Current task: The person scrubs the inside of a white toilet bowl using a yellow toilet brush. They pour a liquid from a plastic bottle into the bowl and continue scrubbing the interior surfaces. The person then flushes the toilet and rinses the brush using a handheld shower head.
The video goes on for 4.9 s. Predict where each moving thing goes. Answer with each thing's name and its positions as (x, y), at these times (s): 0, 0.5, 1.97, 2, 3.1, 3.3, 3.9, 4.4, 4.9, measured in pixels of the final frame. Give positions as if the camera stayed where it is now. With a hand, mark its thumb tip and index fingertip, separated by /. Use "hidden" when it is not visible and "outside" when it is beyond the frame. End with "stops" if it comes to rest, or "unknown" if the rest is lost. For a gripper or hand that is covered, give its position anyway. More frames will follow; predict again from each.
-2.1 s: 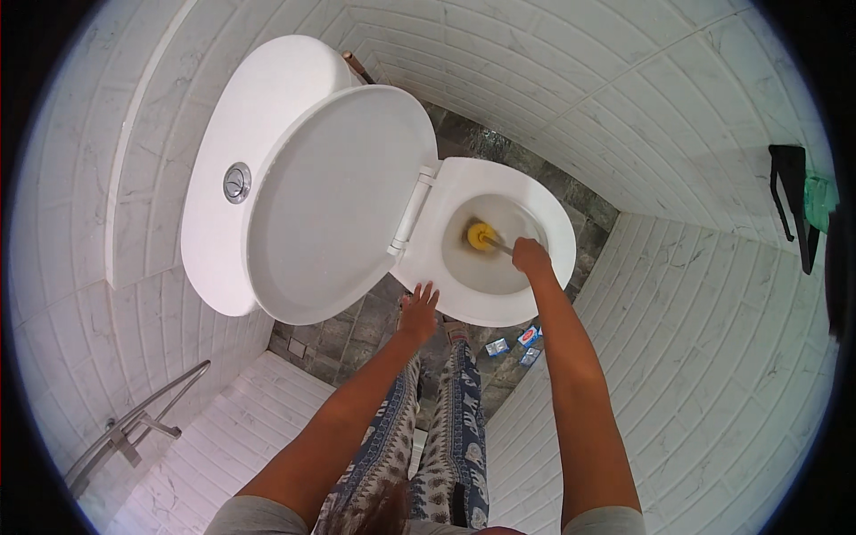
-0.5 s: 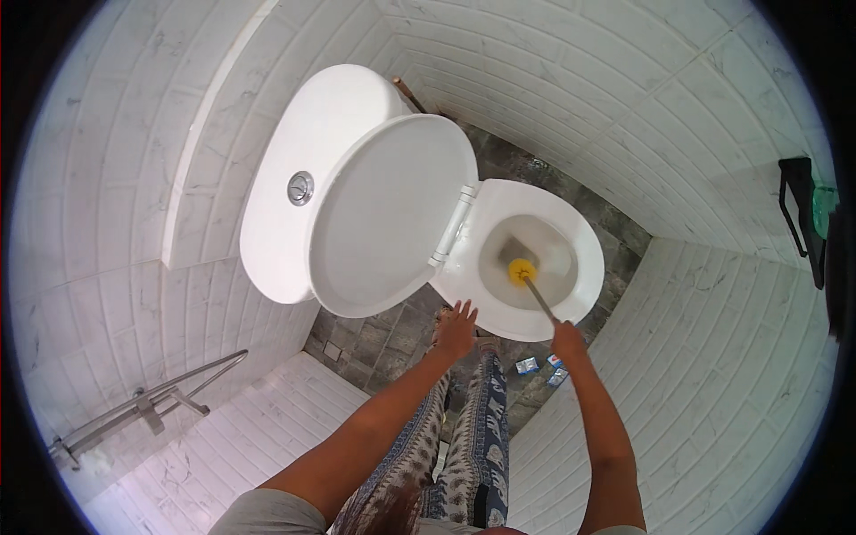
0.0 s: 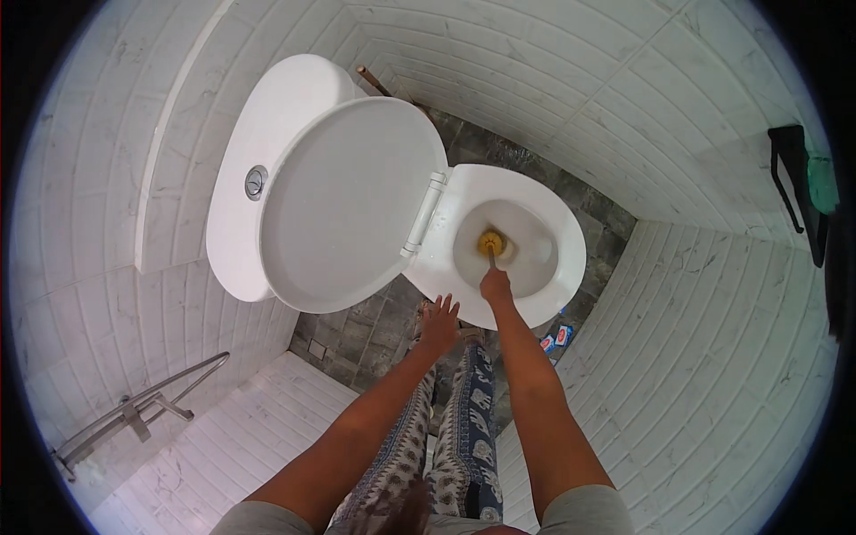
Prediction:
yellow toilet brush: (491, 253) (528, 228) (540, 244) (535, 239) (479, 288) (483, 270) (481, 266) (491, 285) (512, 258)
left hand: (457, 334)/(456, 303) (451, 331)/(449, 300) (448, 326)/(445, 295) (446, 326)/(443, 295) (437, 325)/(434, 295) (438, 330)/(437, 300) (430, 331)/(434, 300) (467, 340)/(472, 307) (463, 337)/(466, 303)
right hand: (494, 276)/(493, 278) (565, 274)/(569, 274) (568, 284)/(568, 282) (562, 282)/(562, 279) (522, 309)/(518, 305) (518, 291)/(517, 290) (481, 299)/(484, 297) (488, 330)/(491, 322) (513, 285)/(511, 289)

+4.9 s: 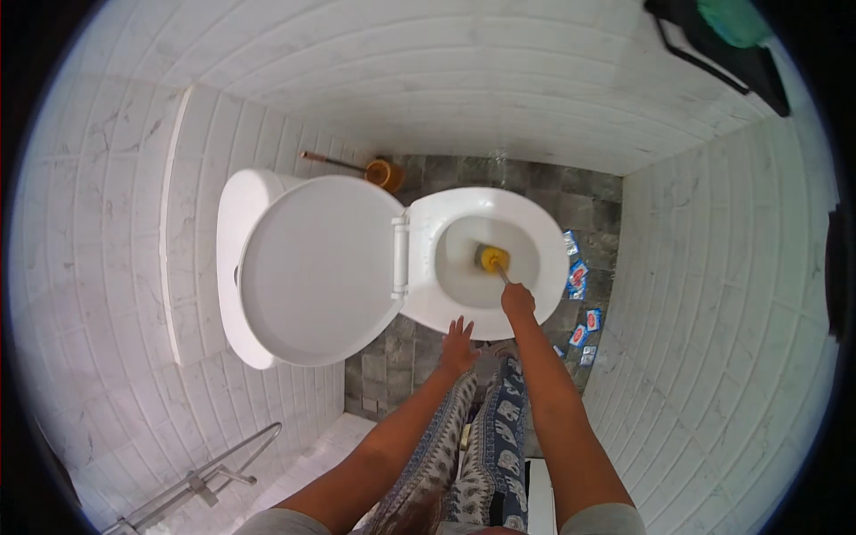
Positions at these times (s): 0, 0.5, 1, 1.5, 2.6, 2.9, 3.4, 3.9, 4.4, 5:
yellow toilet brush: (499, 266) (504, 293) (463, 276) (491, 267) (466, 301) (502, 244) (489, 302) (485, 268) (524, 279) (486, 281)
left hand: (478, 353)/(471, 322) (451, 346)/(442, 316) stops
right hand: (507, 291)/(508, 295) (526, 318)/(527, 316) (483, 302)/(484, 304) (497, 287)/(500, 290) (505, 333)/(501, 328) (538, 275)/(544, 276) (531, 301)/(530, 301) (494, 291)/(498, 294) (549, 293)/(552, 295) (515, 295)/(516, 295)

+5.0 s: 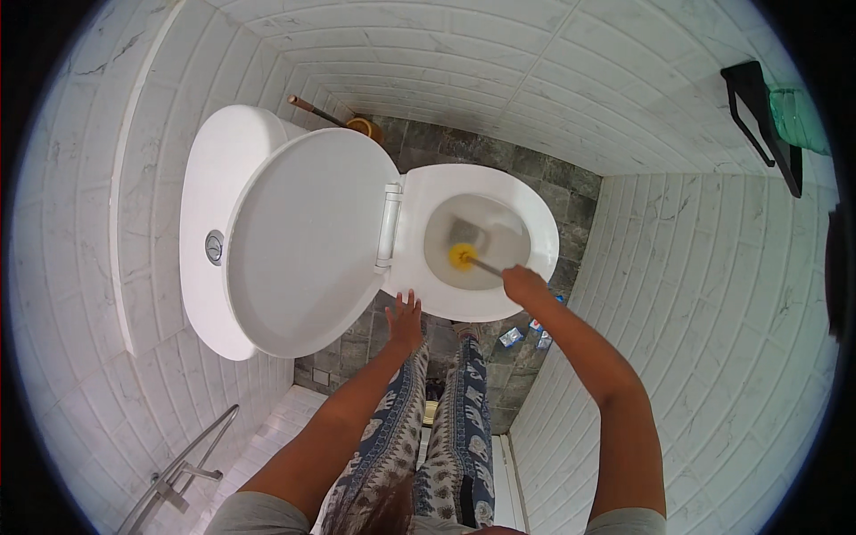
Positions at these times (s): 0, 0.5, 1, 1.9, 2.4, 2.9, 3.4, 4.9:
yellow toilet brush: (475, 262) (479, 250) (441, 237) (464, 248) (504, 234) (475, 281) (459, 274) (460, 273)
left hand: (415, 330)/(416, 301) (416, 325)/(422, 299) (413, 325)/(419, 296) (415, 328)/(421, 294) (414, 325)/(419, 295) (417, 326)/(422, 299) (410, 324)/(409, 298) (434, 318)/(412, 298)
right hand: (505, 280)/(503, 280) (499, 283)/(499, 289) (455, 289)/(453, 281) (476, 283)/(478, 281) (533, 282)/(532, 285) (520, 288)/(520, 285) (472, 314)/(472, 308) (490, 281)/(484, 270)

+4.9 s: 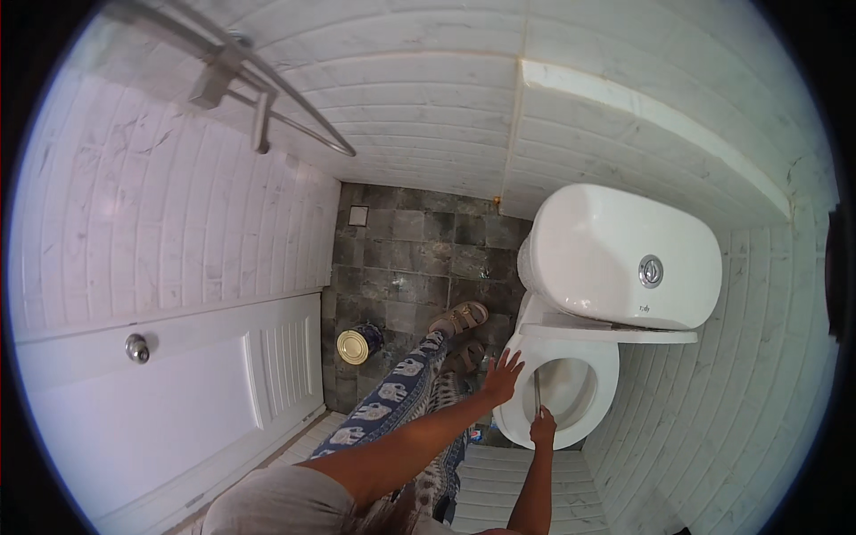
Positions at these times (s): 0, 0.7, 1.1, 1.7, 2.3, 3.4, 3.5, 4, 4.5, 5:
yellow toilet brush: (538, 388) (539, 410) (551, 410) (548, 394) (542, 416) (550, 394) (549, 379) (565, 384) (578, 385) (590, 404)
right hand: (538, 415)/(542, 406) (536, 425)/(541, 417) (555, 425)/(557, 418) (552, 431)/(555, 421) (558, 453)/(558, 444) (539, 409)/(535, 410) (531, 394)/(528, 395) (542, 418)/(542, 407) (540, 403)/(541, 397) (572, 450)/(573, 447)

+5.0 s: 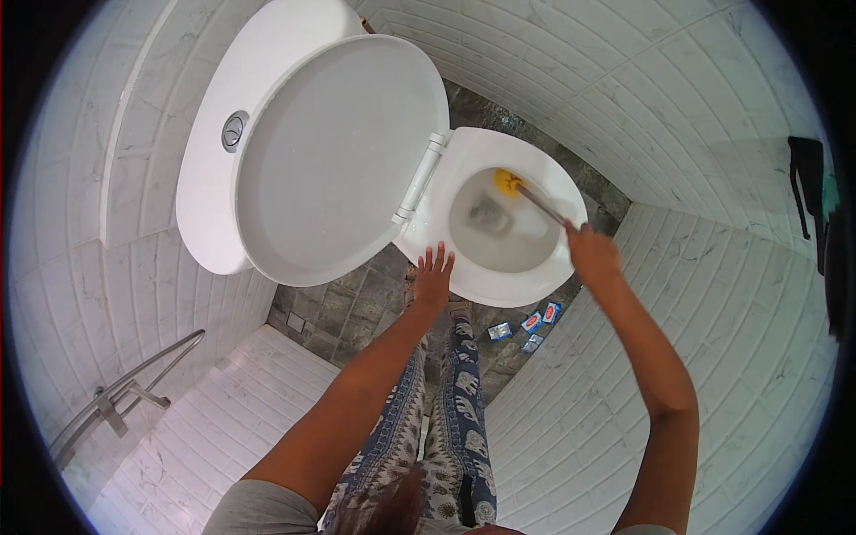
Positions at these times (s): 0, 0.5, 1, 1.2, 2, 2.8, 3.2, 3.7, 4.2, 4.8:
yellow toilet brush: (526, 193) (526, 261) (472, 236) (524, 230) (499, 226) (487, 262) (504, 264) (526, 199) (550, 221) (548, 231)
left hand: (441, 281)/(452, 252) (444, 279)/(458, 254) (443, 279)/(457, 254) (443, 278)/(457, 254) (447, 278)/(463, 254) (435, 282)/(449, 255) (445, 279)/(460, 247) (455, 298)/(460, 258) (455, 291)/(457, 251) (456, 290)/(458, 250)
right hand: (579, 245)/(580, 239) (565, 263)/(564, 261) (520, 273)/(516, 267) (548, 257)/(547, 259) (525, 255)/(525, 261) (541, 302)/(531, 286) (532, 297)/(529, 284) (573, 259)/(570, 249) (586, 251)/(586, 247) (577, 261)/(571, 251)

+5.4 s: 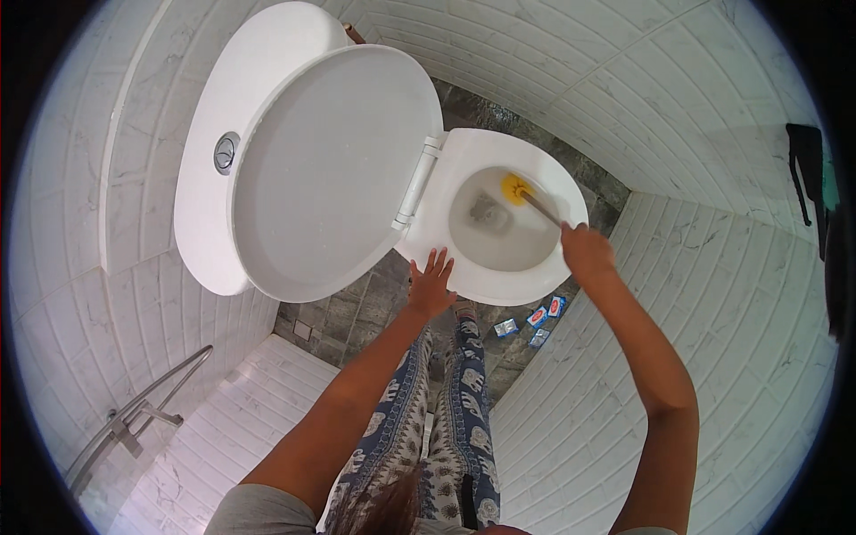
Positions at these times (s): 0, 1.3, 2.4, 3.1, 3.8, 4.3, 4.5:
yellow toilet brush: (530, 199) (493, 210) (502, 216) (486, 225) (476, 254) (469, 252) (551, 232)
right hand: (571, 249)/(571, 249) (527, 247)/(529, 251) (525, 254)/(524, 256) (485, 261)/(487, 265) (514, 293)/(516, 291) (506, 286)/(504, 286) (575, 265)/(574, 263)

